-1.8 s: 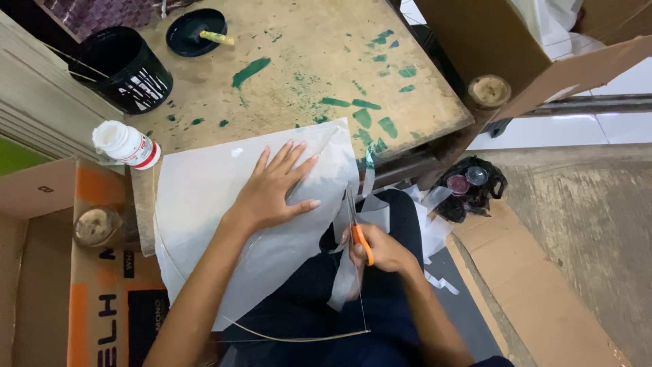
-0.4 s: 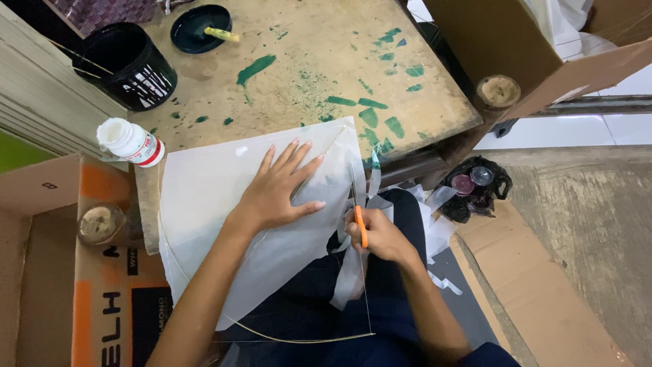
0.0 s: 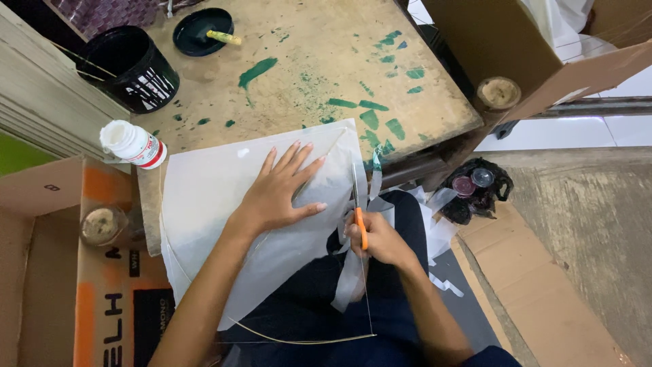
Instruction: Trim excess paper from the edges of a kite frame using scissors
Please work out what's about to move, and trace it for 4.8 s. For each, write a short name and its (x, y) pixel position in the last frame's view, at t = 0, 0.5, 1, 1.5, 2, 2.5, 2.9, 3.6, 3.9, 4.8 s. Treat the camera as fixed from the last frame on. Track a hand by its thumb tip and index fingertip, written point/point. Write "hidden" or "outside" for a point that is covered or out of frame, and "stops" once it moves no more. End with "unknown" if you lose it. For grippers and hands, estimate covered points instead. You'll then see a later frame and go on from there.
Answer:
orange-handled scissors: (359, 209) (358, 205) (359, 201) (358, 198) (358, 197) (358, 196) (359, 196) (359, 197) (359, 195) (361, 189)
left hand: (326, 209)/(324, 162) (327, 211)/(325, 162) (325, 212)/(324, 163) (326, 215)/(324, 168) (326, 219)/(323, 171) (326, 220)/(323, 171) (326, 222)/(325, 173) (325, 227)/(328, 176) (326, 230)/(329, 178) (325, 235)/(328, 184)
right hand: (346, 227)/(351, 238) (348, 224)/(350, 236) (349, 221)/(351, 231) (346, 215)/(352, 231) (344, 212)/(352, 234) (349, 211)/(352, 225) (346, 216)/(354, 228) (349, 217)/(354, 230) (347, 211)/(357, 234) (350, 205)/(358, 223)

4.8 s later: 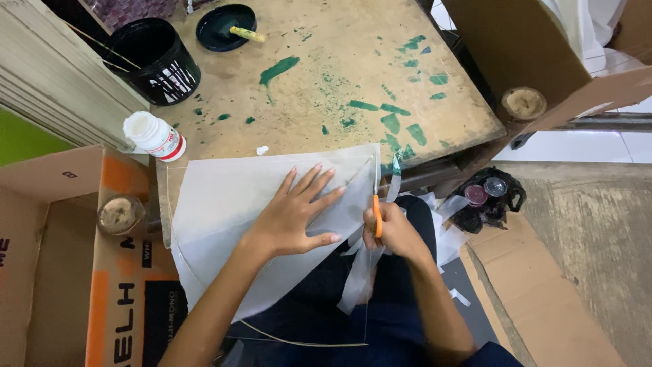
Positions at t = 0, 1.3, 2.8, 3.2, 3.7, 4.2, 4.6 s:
orange-handled scissors: (376, 197) (383, 190) (379, 192) (379, 192) (380, 189) (379, 183) (383, 187)
left hand: (339, 242)/(344, 191) (340, 244)/(344, 194) (354, 192)/(344, 163) (351, 195)/(345, 161) (353, 201)/(347, 162) stops

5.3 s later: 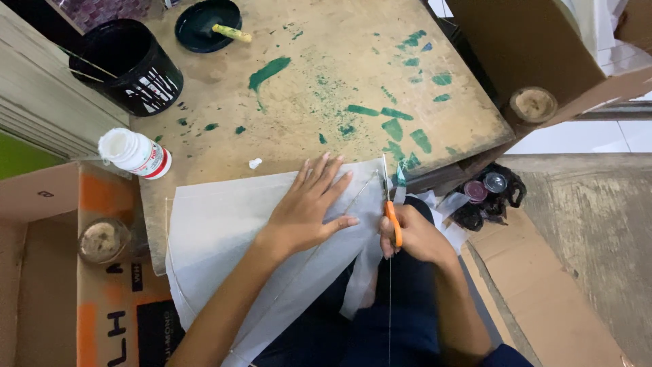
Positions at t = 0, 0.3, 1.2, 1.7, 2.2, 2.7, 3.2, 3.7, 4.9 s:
left hand: (359, 224)/(352, 175) (359, 224)/(352, 174) (348, 205)/(353, 174) (349, 206)/(354, 175) (349, 204)/(354, 174) (349, 204)/(353, 175) (349, 206)/(354, 174) (350, 207)/(353, 175) (355, 221)/(356, 182)

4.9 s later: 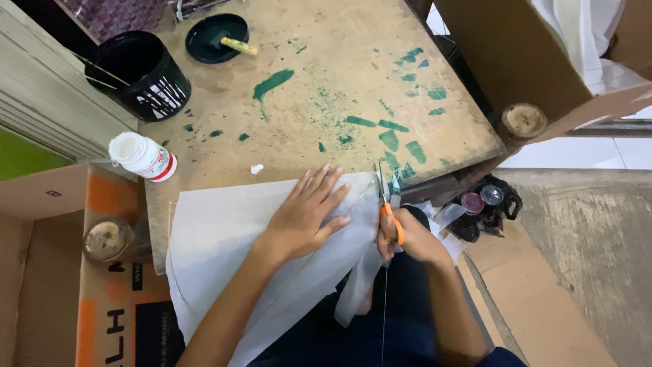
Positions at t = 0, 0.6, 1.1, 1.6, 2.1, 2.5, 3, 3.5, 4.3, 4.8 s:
orange-handled scissors: (386, 204) (394, 207) (401, 211) (388, 184) (379, 136) (390, 96) (381, 77) (390, 74) (378, 92) (356, 89)
white paper kite with bamboo frame: (273, 261) (281, 269) (284, 269) (300, 256) (308, 211) (307, 170) (306, 150) (314, 141) (303, 156) (316, 147)
left hand: (349, 222)/(351, 184) (333, 210)/(337, 190) (317, 187)/(323, 184) (322, 170)/(330, 170) (331, 125)/(341, 124) (344, 83)/(350, 83) (355, 65)/(359, 61) (300, 133)/(288, 115) (237, 132)/(223, 114) (248, 100)/(254, 84)
right hand: (380, 214)/(388, 246) (391, 216)/(391, 246) (383, 228)/(388, 243) (375, 217)/(379, 220) (363, 156)/(356, 162) (368, 120)/(363, 123) (358, 95)/(356, 101) (367, 92)/(366, 90) (356, 116)/(351, 106) (337, 114)/(334, 105)

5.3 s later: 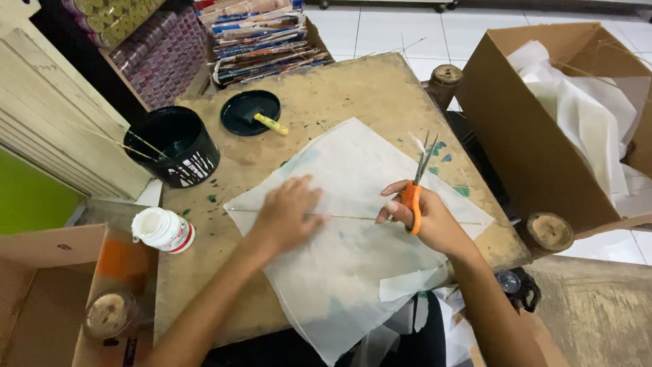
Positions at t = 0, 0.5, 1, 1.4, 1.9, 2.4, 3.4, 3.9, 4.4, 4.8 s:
orange-handled scissors: (415, 187) (415, 193) (442, 210) (506, 241) (524, 274) (509, 296) (451, 341) outside (441, 355) (437, 349)
white paper kite with bamboo frame: (346, 224) (330, 210) (324, 222) (323, 224) (299, 220) (349, 226) (338, 233) (350, 238) (341, 247) (340, 247)
strip of white paper: (410, 283) (410, 283) (410, 283) (406, 288) (467, 275) (447, 322) (397, 358) stops
left hand: (325, 218)/(323, 191) (311, 208)/(310, 177) (311, 221)/(310, 184) (379, 254)/(383, 223) (408, 250)/(398, 215) (437, 313)/(441, 276) (425, 285)/(414, 249) (422, 297)/(415, 261) (416, 305)/(422, 281) (402, 299)/(408, 278)
right hand: (389, 207)/(382, 194) (390, 213)/(383, 200) (415, 228)/(408, 212) (471, 249)/(464, 235) (480, 286)/(471, 273) (474, 311)/(458, 288) outside/(420, 342) outside outside/(414, 363) outside/(414, 361)

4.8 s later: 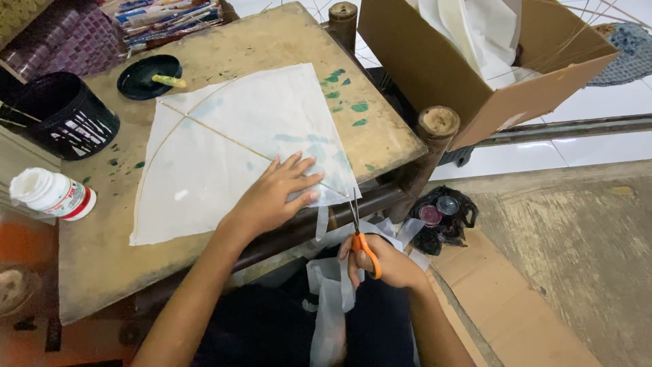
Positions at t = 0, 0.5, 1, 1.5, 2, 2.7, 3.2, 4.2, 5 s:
orange-handled scissors: (359, 234) (352, 230) (349, 231) (350, 230) (351, 229) (350, 229) (351, 229) (351, 223) (350, 217)
left hand: (315, 194)/(323, 178) (313, 192)/(320, 173) (312, 184)/(305, 161) (312, 182)/(305, 160) stops
right hand: (358, 252)/(344, 256) (345, 250)/(338, 260) (343, 249)/(339, 259) (344, 248)/(342, 259) (345, 249)/(343, 260) (343, 252)/(342, 263) (339, 250)/(344, 265) (339, 249)/(349, 263) (339, 239)/(345, 252)

